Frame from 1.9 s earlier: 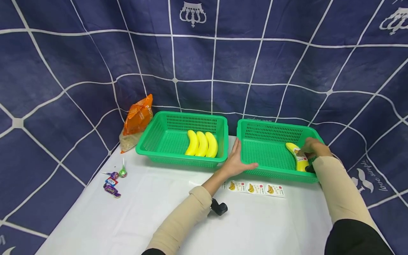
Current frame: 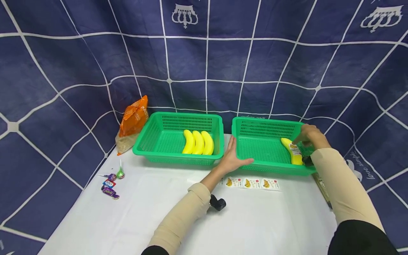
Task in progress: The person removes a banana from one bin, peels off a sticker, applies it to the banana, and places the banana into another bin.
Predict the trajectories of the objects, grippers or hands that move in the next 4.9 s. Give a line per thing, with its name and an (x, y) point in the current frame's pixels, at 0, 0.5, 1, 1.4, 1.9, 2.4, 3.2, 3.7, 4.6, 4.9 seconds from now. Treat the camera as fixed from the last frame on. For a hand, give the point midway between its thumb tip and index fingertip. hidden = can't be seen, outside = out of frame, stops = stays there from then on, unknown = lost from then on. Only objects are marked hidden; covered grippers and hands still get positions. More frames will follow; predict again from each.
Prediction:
left hand: (243, 148) (243, 148) (244, 149) (237, 146) (183, 140) (140, 141) unknown

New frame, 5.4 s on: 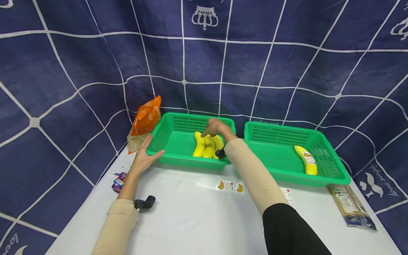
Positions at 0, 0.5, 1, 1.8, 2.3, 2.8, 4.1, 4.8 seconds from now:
yellow banana: (200, 144) (200, 145) (199, 145) (197, 146) (198, 144) (201, 138) (246, 157) (252, 204)
right hand: (201, 136) (199, 136) (197, 142) (195, 143) (196, 141) (201, 131) (244, 156) (252, 199)

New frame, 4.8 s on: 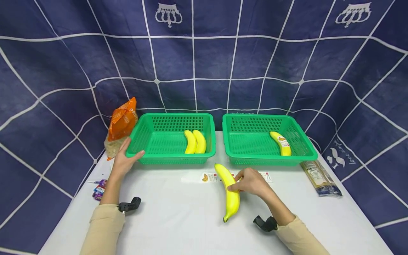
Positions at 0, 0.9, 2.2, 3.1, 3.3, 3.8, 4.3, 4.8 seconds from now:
yellow banana: (231, 193) (234, 209) (234, 211) stops
right hand: (230, 188) (234, 208) (233, 208) (233, 207) (233, 207) (233, 208) (232, 209) (233, 205)

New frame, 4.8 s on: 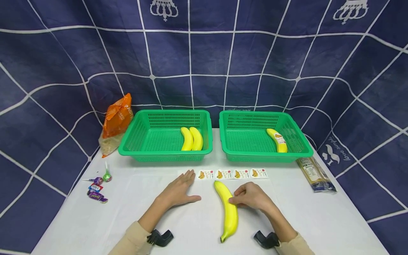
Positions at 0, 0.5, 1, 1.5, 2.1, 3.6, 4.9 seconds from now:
white sticker with banana picture: (205, 175) (205, 175) (205, 175) (205, 175) (204, 175) (207, 176) (221, 181)
right hand: (230, 202) (221, 186) (206, 179) (203, 179) (200, 180) (204, 175) (219, 176)

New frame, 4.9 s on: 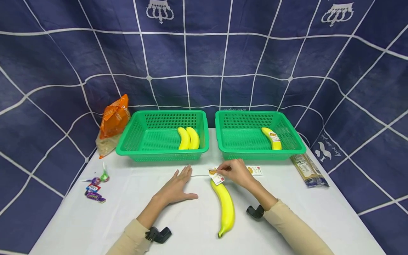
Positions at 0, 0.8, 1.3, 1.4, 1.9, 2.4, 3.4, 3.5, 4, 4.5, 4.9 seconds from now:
white sticker with banana picture: (217, 178) (224, 181) (226, 186) (226, 188) (225, 193) stops
left hand: (192, 185) (207, 187) (220, 194) (220, 195) unknown
right hand: (215, 173) (225, 178) (227, 184) (226, 185) (226, 191) stops

